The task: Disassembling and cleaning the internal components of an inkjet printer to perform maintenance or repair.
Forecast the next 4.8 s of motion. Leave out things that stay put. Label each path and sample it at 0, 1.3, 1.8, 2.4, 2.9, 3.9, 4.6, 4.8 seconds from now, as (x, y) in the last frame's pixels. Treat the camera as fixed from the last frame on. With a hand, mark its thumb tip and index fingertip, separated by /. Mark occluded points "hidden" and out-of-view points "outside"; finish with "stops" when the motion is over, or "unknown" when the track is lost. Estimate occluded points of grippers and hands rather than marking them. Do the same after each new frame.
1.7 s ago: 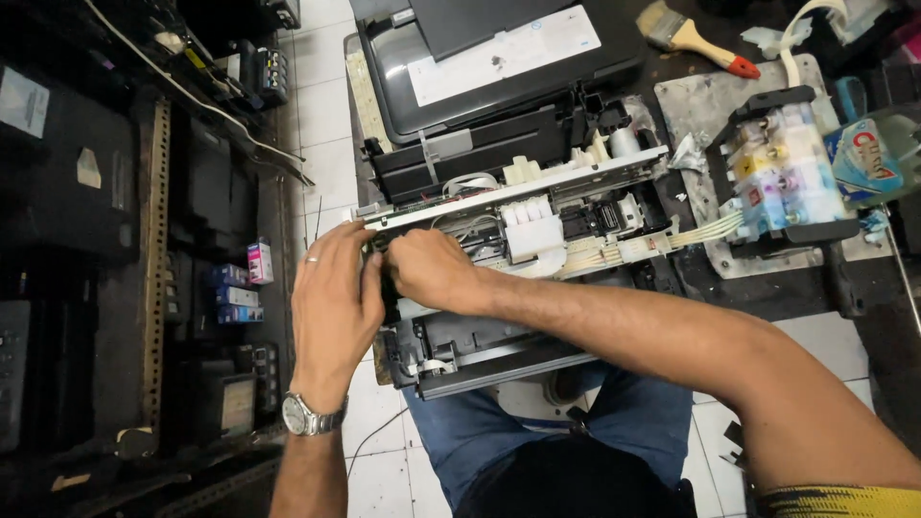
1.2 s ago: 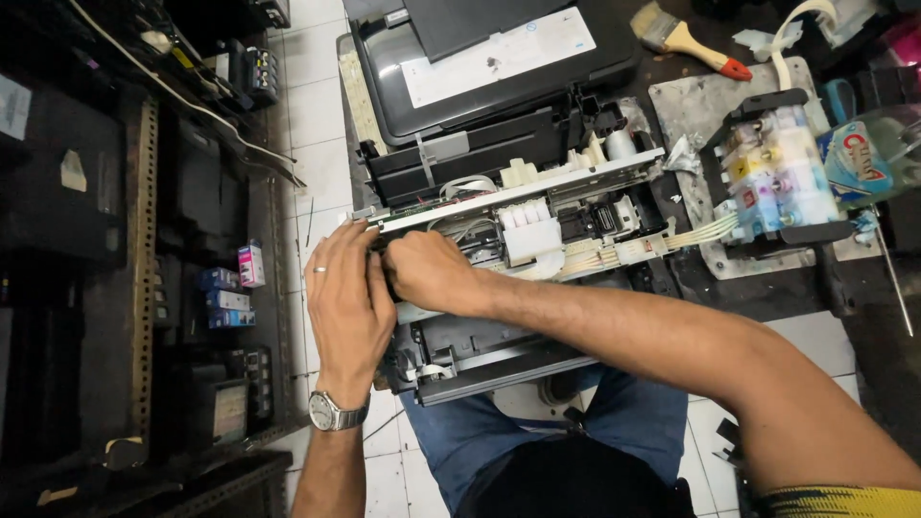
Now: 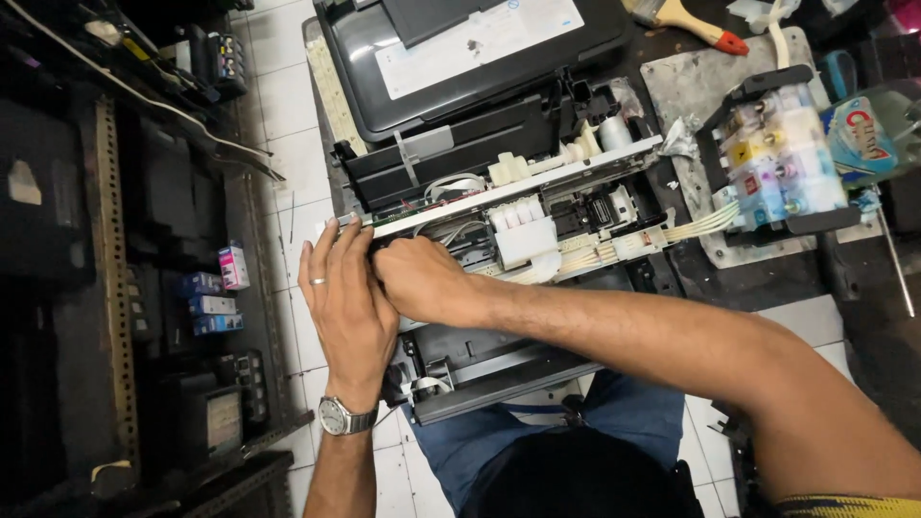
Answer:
open inkjet printer chassis: (511, 253) (517, 258) (553, 282) (521, 244) (523, 248) (518, 251) (515, 253) (543, 263)
left hand: (363, 265)/(375, 228) (357, 267)/(359, 235) (427, 203)/(413, 181) (455, 148)/(445, 121) (457, 155)/(441, 135) (436, 153)/(424, 144) (455, 396)/(455, 399) (486, 429)/(490, 426)
right hand: (391, 282)/(398, 288) (387, 300)/(396, 298) (656, 386)/(673, 377) (616, 360)/(630, 362) (618, 359)/(632, 359) (619, 364)/(626, 364) (638, 379)/(654, 394) (705, 390)/(696, 387)

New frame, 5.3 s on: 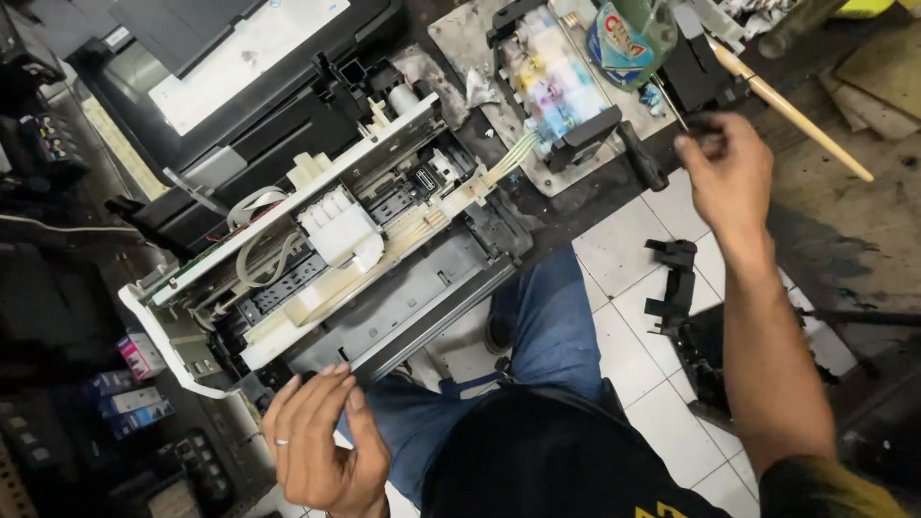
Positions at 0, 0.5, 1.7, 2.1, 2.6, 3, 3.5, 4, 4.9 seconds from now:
crumpled stained tissue: (479, 89) (479, 89) hidden hidden (455, 113) (490, 146) (507, 161) (487, 192) outside
left hand: (352, 384)/(355, 383) (366, 352)/(363, 353) (362, 353)/(356, 352) (359, 352)/(353, 350) (400, 207)/(368, 168) (432, 185)/(435, 158) (437, 193)/(450, 166) (474, 219)/(483, 202) (480, 226)/(497, 208)
right hand: (686, 145)/(700, 128) (648, 114)/(658, 102) (466, 94)/(464, 81) (471, 58)/(479, 54) (440, 148)/(421, 115) (486, 170)/(477, 151) (526, 157)/(512, 149) (478, 224)/(491, 179) (758, 0)/outside

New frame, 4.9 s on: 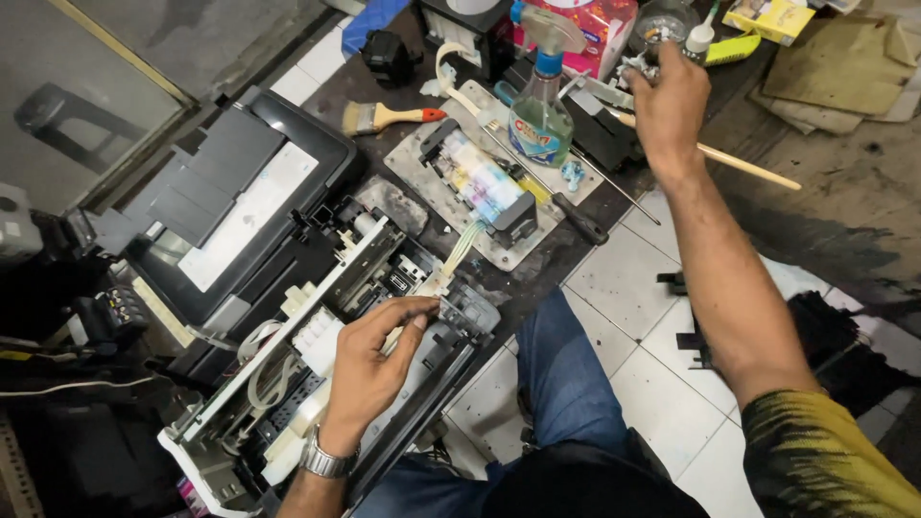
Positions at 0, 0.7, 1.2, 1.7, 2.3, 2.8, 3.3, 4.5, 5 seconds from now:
clean white tissue: hidden hidden hidden (436, 84) (310, 326) (361, 307) (376, 302) (399, 310) (331, 296)
glass cleaner spray bottle: (541, 118) (541, 118) (541, 118) (541, 118) (541, 118) (529, 113) (578, 280) (542, 351) (530, 126)
left hand: (424, 324)/(436, 305) (427, 324)/(439, 306) (417, 321)/(431, 312) (393, 326)/(328, 259) (293, 335)/(226, 319) (350, 324)/(325, 279) (387, 325)/(347, 278) (391, 333)/(381, 298) (334, 327)/(306, 290)
right hand: (626, 78)/(647, 55) (585, 29)/(593, 26) outside (416, 245)/(401, 246) (605, 97)/(582, 87) (520, 55)/(537, 31) (523, 279)/(504, 215) (480, 328)/(480, 282) (520, 42)/(537, 17)

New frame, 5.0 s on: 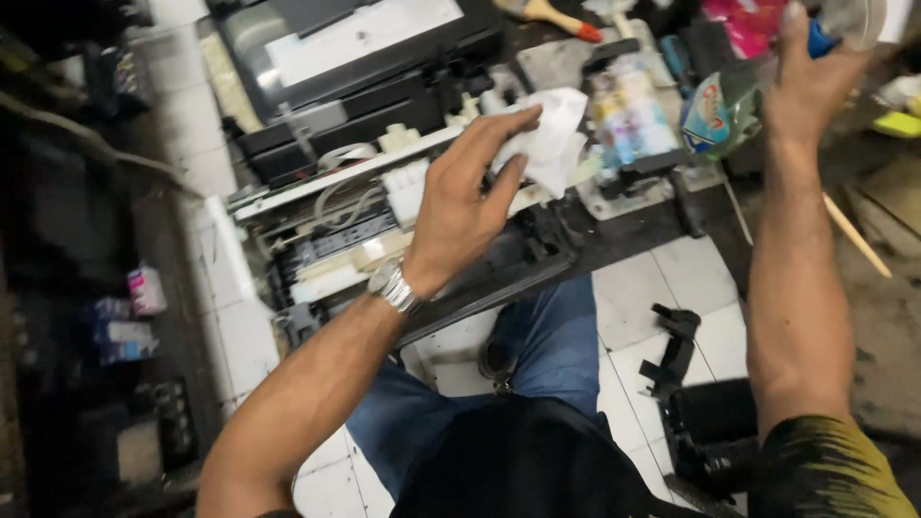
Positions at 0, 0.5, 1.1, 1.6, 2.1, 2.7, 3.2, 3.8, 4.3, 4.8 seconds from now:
clean white tissue: (550, 138) (537, 134) (551, 160) (573, 195) (517, 201) (501, 209) (504, 186) (498, 218) (507, 232) (513, 196)
glass cleaner spray bottle: (734, 108) (710, 96) (683, 92) stops
left hand: (522, 171)/(537, 117) (514, 160)/(522, 102) (531, 174)/(529, 122) (532, 187)/(545, 139) (455, 177)/(457, 143) (470, 191)/(453, 171) (449, 184)/(449, 174) (464, 187)/(452, 174) (460, 182)/(452, 174) (468, 184)/(453, 173)
right hand: (795, 17)/(839, 2) (748, 21)/(756, 18) (786, 131)/(771, 132) (593, 198)/(595, 170) (511, 198)/(504, 177) (491, 203)/(464, 176) (498, 175)/(499, 165) (480, 204)/(480, 182) (498, 221)/(491, 200) (502, 190)/(505, 176)

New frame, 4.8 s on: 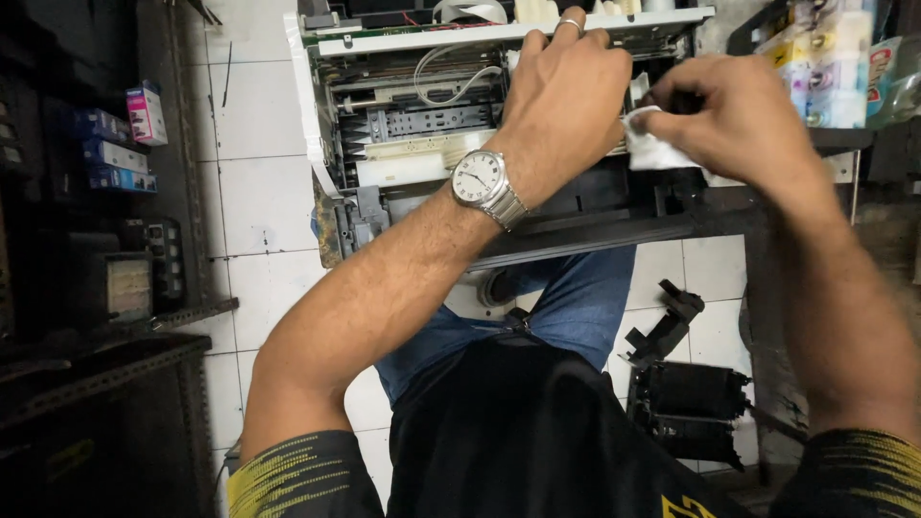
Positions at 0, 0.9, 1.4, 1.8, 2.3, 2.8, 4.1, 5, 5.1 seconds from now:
open inkjet printer chassis: (504, 124) (504, 124) (504, 124) (504, 124) (504, 124) (504, 124) (504, 124) (527, 126) (528, 129)
clean white tissue: (655, 141) (632, 181) (838, 127) (652, 144) (643, 133) (644, 114) (753, 308) (631, 155) (644, 155)
left hand: (613, 107)/(602, 86) (603, 91)/(603, 84) (603, 99)/(615, 90) (603, 84)/(611, 72) (592, 89)/(605, 68) (598, 81)/(608, 73) (405, 115)/(422, 121) (466, 284)/(497, 259) (463, 283)/(497, 259)
right hand: (646, 130)/(656, 113) (625, 174)/(627, 155) (845, 90)/(876, 61) (665, 138)/(653, 127) (655, 145)/(642, 129) (669, 147)/(653, 127) (772, 283)/(776, 269) (641, 171)/(627, 153) (649, 170)/(639, 146)

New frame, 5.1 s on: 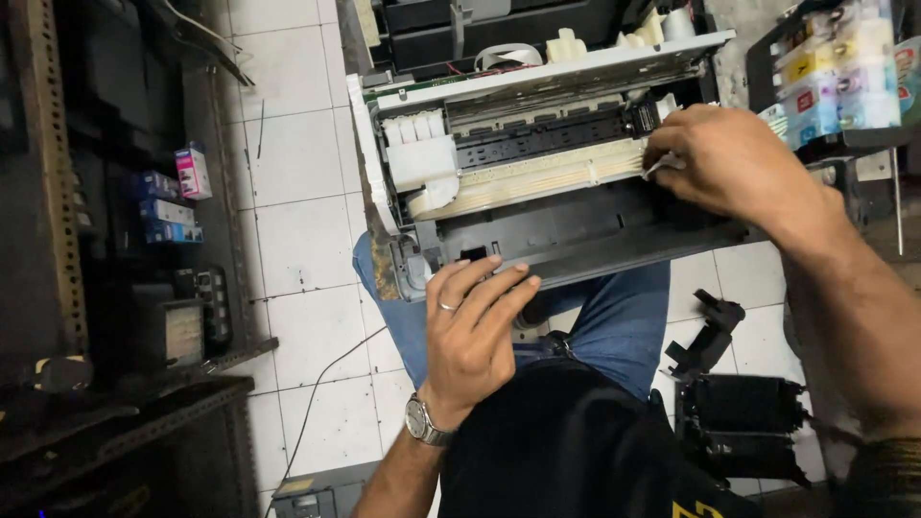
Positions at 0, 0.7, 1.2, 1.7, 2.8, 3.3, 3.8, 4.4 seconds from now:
open inkjet printer chassis: (547, 151) (518, 167) stops
clean white tissue: (662, 163) (709, 371) (715, 344) (592, 253) (631, 254) (617, 229) (610, 227) (605, 225)
metal tweezers: hidden hidden hidden hidden (866, 124) (836, 167) (804, 212) (661, 161)
left hand: (506, 304)/(536, 279) (707, 371)/(733, 308) (697, 343)/(742, 300) (572, 249)/(586, 236) (603, 264)/(628, 238) (612, 243)/(639, 220) (610, 250)/(628, 221) (614, 247)/(622, 224)
right hand: (669, 175)/(656, 154) (690, 355)/(708, 344) (720, 354)/(723, 334) outside (869, 184)/(889, 165) (790, 126)/(794, 120) (816, 250)/(797, 221) (693, 187)/(689, 168)

